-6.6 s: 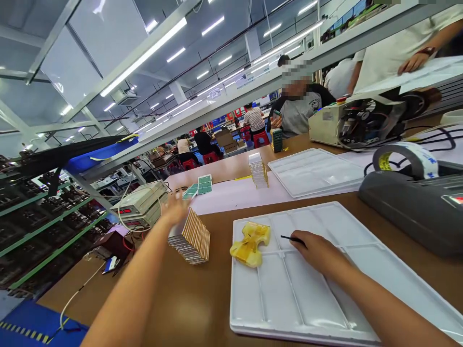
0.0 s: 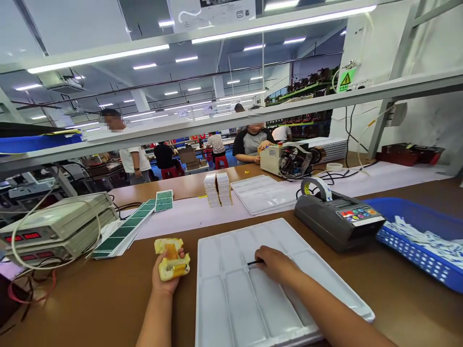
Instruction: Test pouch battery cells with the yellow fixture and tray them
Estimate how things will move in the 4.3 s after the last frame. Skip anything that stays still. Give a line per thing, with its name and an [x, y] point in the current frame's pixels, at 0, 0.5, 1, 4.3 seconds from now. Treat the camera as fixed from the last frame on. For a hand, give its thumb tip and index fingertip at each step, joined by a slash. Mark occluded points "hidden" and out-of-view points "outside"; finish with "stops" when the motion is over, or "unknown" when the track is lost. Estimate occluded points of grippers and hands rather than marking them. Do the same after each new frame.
thin black stick tool: [255, 262] [255, 258] [263, 242] [395, 343]
empty white plastic tray: [264, 281] [260, 276] [265, 269] [308, 269]
right hand: [261, 264]/[258, 265] [261, 256]/[258, 257] [264, 245]/[264, 243] [353, 320]/outside

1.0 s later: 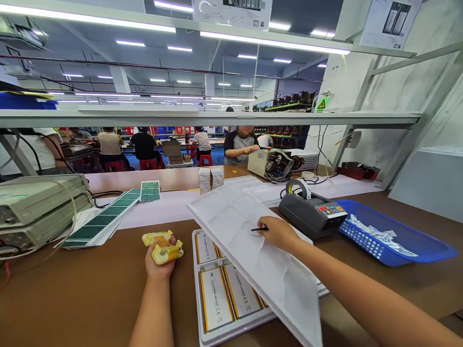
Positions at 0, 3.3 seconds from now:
thin black stick tool: [259, 228] [363, 288]
empty white plastic tray: [259, 253] [299, 247]
right hand: [260, 231]/[259, 230] [337, 276]/[360, 305]

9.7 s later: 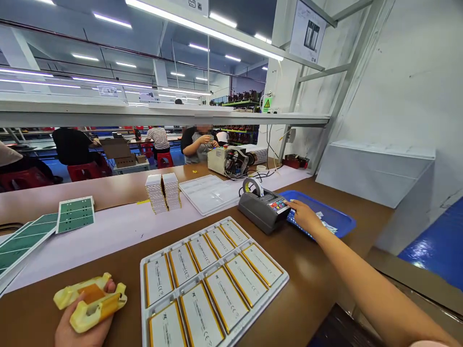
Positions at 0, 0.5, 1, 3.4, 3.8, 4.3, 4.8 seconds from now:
white and blue tape strip: hidden [287, 217] [290, 220] [263, 268] stops
white and blue tape strip: hidden hidden hidden hidden [241, 280] [243, 270] [246, 278]
right hand: [298, 213]/[285, 202] [299, 216]/[293, 206] [290, 213]/[290, 223] unknown

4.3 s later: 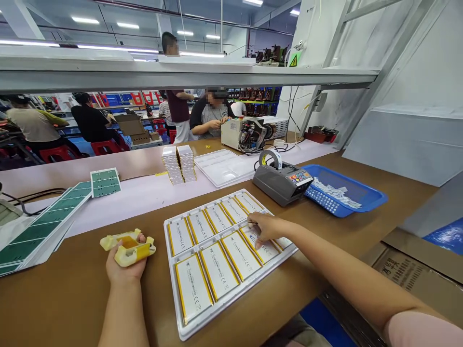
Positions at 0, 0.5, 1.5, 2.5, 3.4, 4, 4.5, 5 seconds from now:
white and blue tape strip: hidden hidden [280, 192] [238, 254] stops
white and blue tape strip: hidden hidden hidden hidden [303, 190] [218, 274] stops
right hand: [256, 248]/[248, 227] [308, 182]/[300, 174] [277, 194]/[281, 195] [282, 185]/[276, 184] [307, 184]/[309, 193] [219, 286]/[209, 265] [272, 187]/[264, 186] [306, 175]/[303, 173]

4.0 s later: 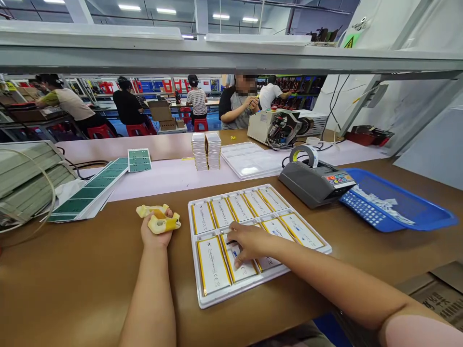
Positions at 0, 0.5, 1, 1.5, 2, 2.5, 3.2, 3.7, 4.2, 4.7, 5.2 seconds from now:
yellow test fixture: [158, 218] [157, 216] [158, 214] [156, 215] [155, 217] [154, 219] [158, 220] [158, 221] [164, 218] [183, 218] [184, 218]
thin black stick tool: hidden hidden hidden hidden hidden [360, 194] [207, 243] [210, 232] [210, 252] stops
white and blue tape strip: hidden hidden hidden hidden [341, 190] [342, 187] [215, 271] stops
left hand: [155, 213]/[155, 209] [157, 213]/[154, 206] [159, 213]/[155, 201] [157, 214]/[153, 204] [156, 215]/[152, 206] [154, 213]/[151, 209] [154, 216]/[156, 214] [154, 216]/[155, 215] [159, 213]/[166, 207] [179, 212]/[190, 209] [180, 212]/[192, 210]
right hand: [237, 266]/[229, 246] [305, 181]/[294, 180] [347, 174]/[342, 172] [354, 178]/[347, 174] [350, 182]/[351, 179] [340, 179]/[341, 189] [213, 277]/[206, 244] [208, 236]/[210, 236] [207, 249]/[209, 249] [210, 251]/[211, 251] [211, 254]/[214, 253]

